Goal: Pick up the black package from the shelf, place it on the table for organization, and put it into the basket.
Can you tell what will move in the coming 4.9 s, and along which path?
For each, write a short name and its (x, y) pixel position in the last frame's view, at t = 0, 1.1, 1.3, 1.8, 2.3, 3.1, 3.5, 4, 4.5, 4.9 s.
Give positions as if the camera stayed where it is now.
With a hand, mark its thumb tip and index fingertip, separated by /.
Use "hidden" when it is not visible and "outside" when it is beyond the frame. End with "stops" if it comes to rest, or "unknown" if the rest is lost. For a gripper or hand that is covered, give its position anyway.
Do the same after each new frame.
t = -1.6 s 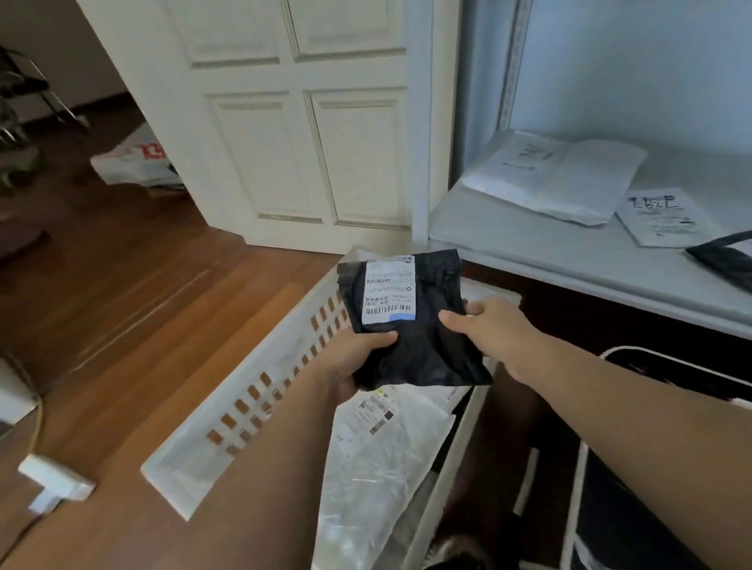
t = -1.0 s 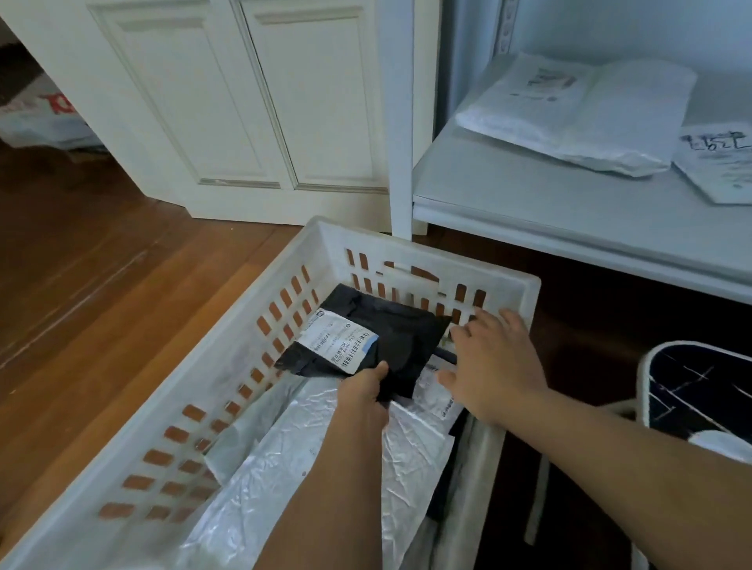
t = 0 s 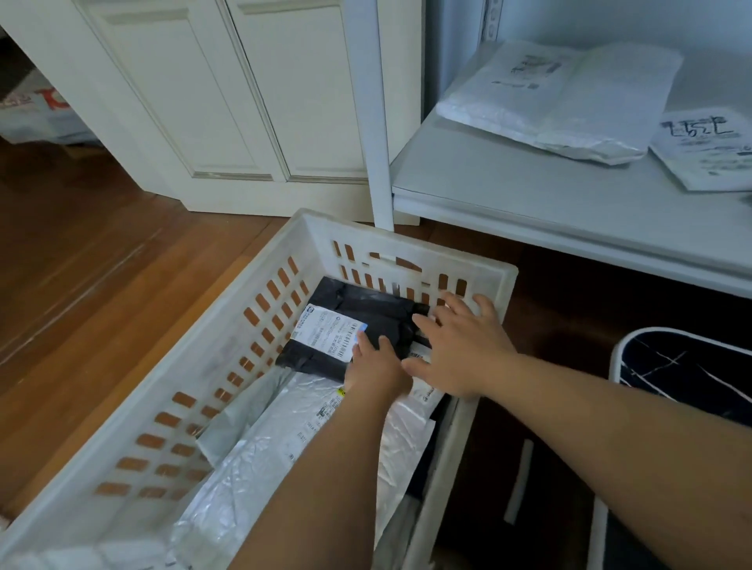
left hand: (396, 370)/(375, 332) outside outside outside outside outside outside outside outside outside
right hand: (398, 352)/(412, 303) outside outside outside outside outside outside outside outside outside

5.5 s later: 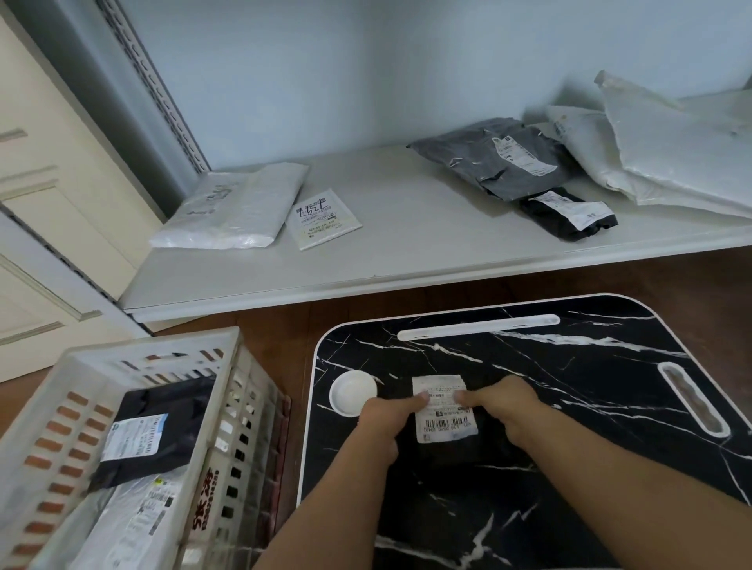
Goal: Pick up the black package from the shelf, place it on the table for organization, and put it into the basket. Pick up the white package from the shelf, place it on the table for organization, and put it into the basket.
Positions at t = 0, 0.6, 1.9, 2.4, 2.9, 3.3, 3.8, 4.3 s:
black package with white label: (445, 417) (216, 389) (201, 419) (217, 416) (202, 420) stops
small white package marked 7397: (321, 219) (321, 219) (321, 219) (321, 219) (321, 219) (321, 219) (321, 219) (405, 278)
left hand: (432, 402)/(417, 408) (203, 375)/(208, 367) (229, 422)/(218, 401) (236, 422)/(228, 403) (180, 338)/(180, 333) (279, 277)/(279, 268) (351, 247)/(340, 242) (372, 297)/(380, 298)
right hand: (451, 404)/(472, 401) (229, 357)/(233, 340) (192, 378)/(206, 331) (194, 379)/(209, 333) (226, 335)/(239, 306) (352, 277)/(359, 251) (384, 265)/(400, 265) (422, 233)/(449, 222)

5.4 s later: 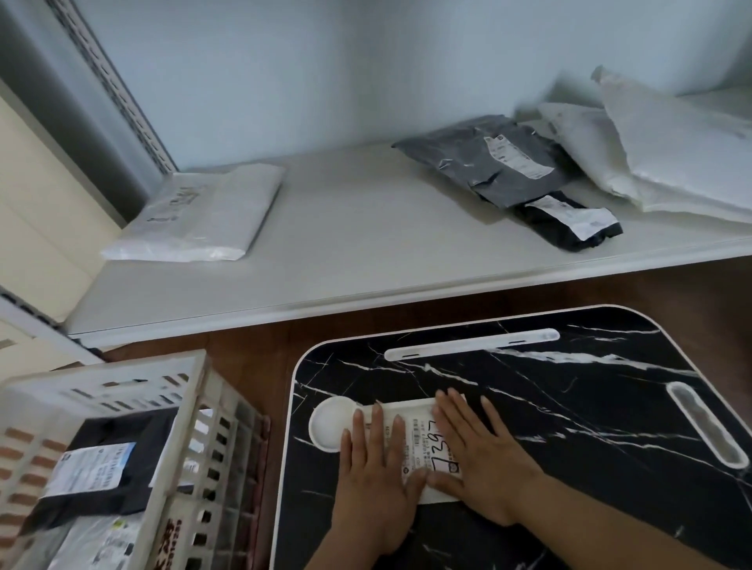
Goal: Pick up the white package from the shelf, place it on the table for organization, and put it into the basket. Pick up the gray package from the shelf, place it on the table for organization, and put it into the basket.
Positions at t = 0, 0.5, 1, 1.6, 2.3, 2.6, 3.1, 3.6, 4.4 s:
small white package marked 7397: (417, 450) (407, 454) (362, 422) (40, 465) (127, 568) (116, 565) (124, 561) stops
left hand: (421, 466)/(393, 436) (389, 452)/(363, 396) (328, 435)/(301, 408) (40, 492)/(35, 480) (162, 525)/(140, 483) (183, 541)/(182, 497) (174, 509)/(170, 473) (150, 364)/(147, 336) (437, 233)/(417, 217)
right hand: (426, 475)/(449, 436) (421, 462)/(422, 389) (369, 423)/(378, 401) (114, 440)/(116, 436) (144, 500)/(126, 456) (135, 503)/(125, 458) (127, 498)/(124, 454) (232, 375)/(246, 334) (519, 235)/(510, 219)

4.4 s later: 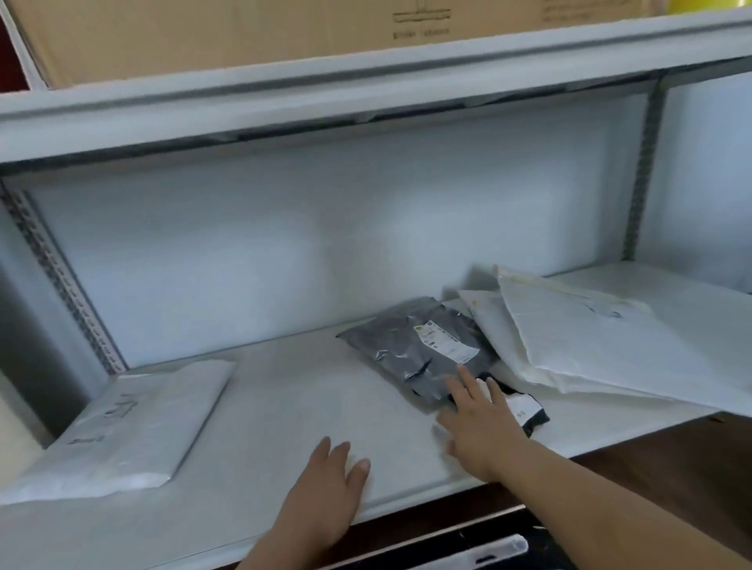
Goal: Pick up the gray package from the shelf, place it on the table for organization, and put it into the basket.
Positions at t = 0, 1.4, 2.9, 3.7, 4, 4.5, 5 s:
large gray package: (418, 347) outside outside outside outside outside outside
left hand: (365, 451)/(348, 427) outside outside outside outside outside outside
right hand: (450, 436)/(441, 416) outside outside outside outside outside outside

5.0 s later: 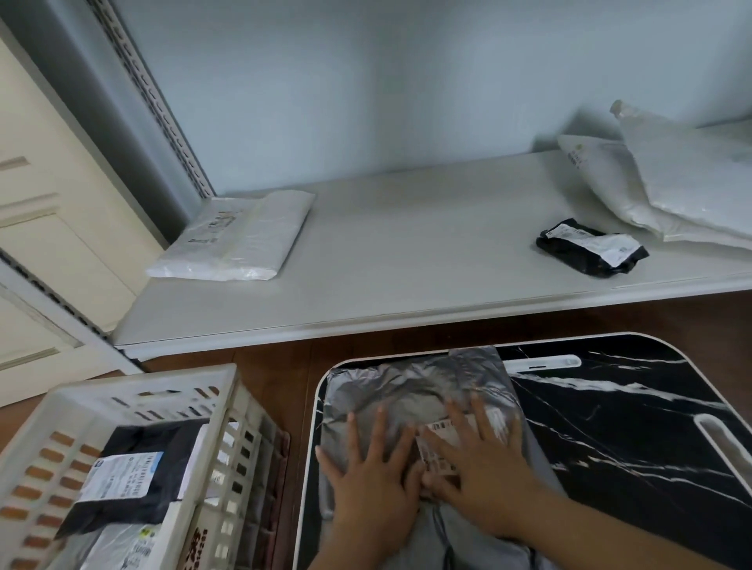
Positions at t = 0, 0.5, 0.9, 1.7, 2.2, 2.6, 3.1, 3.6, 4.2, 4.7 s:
large gray package: (429, 461) (433, 475) (432, 468) (425, 451) (422, 450) (442, 473) (279, 425) outside outside outside
left hand: (421, 449)/(420, 426) (437, 537)/(416, 474) (425, 494)/(411, 463) (425, 465)/(417, 427) (426, 457)/(416, 428) (363, 447)/(337, 467) (166, 434)/(175, 433) outside outside outside
right hand: (418, 469)/(417, 432) (439, 532)/(442, 477) (444, 501)/(441, 458) (432, 468)/(434, 419) (430, 457)/(435, 413) (490, 435)/(517, 431) (350, 409)/(366, 388) (124, 468)/(104, 482) outside outside/(185, 564)

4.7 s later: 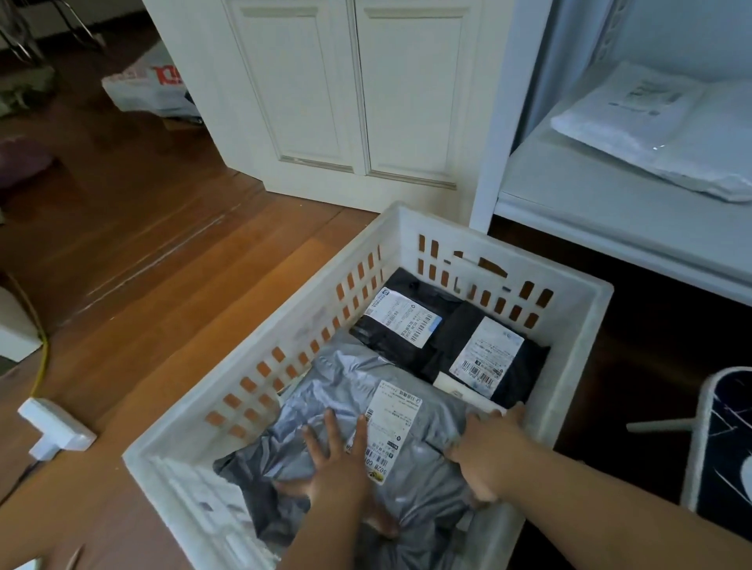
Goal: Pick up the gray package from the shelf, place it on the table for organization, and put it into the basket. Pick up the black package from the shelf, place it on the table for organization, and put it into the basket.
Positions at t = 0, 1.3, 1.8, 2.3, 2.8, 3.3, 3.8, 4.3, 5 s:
large gray package: (358, 458) hidden hidden hidden hidden hidden hidden hidden (321, 372)
left hand: (397, 527)/(361, 409) outside outside outside outside outside outside outside outside
right hand: (476, 486)/(455, 440) outside outside outside outside outside outside outside outside

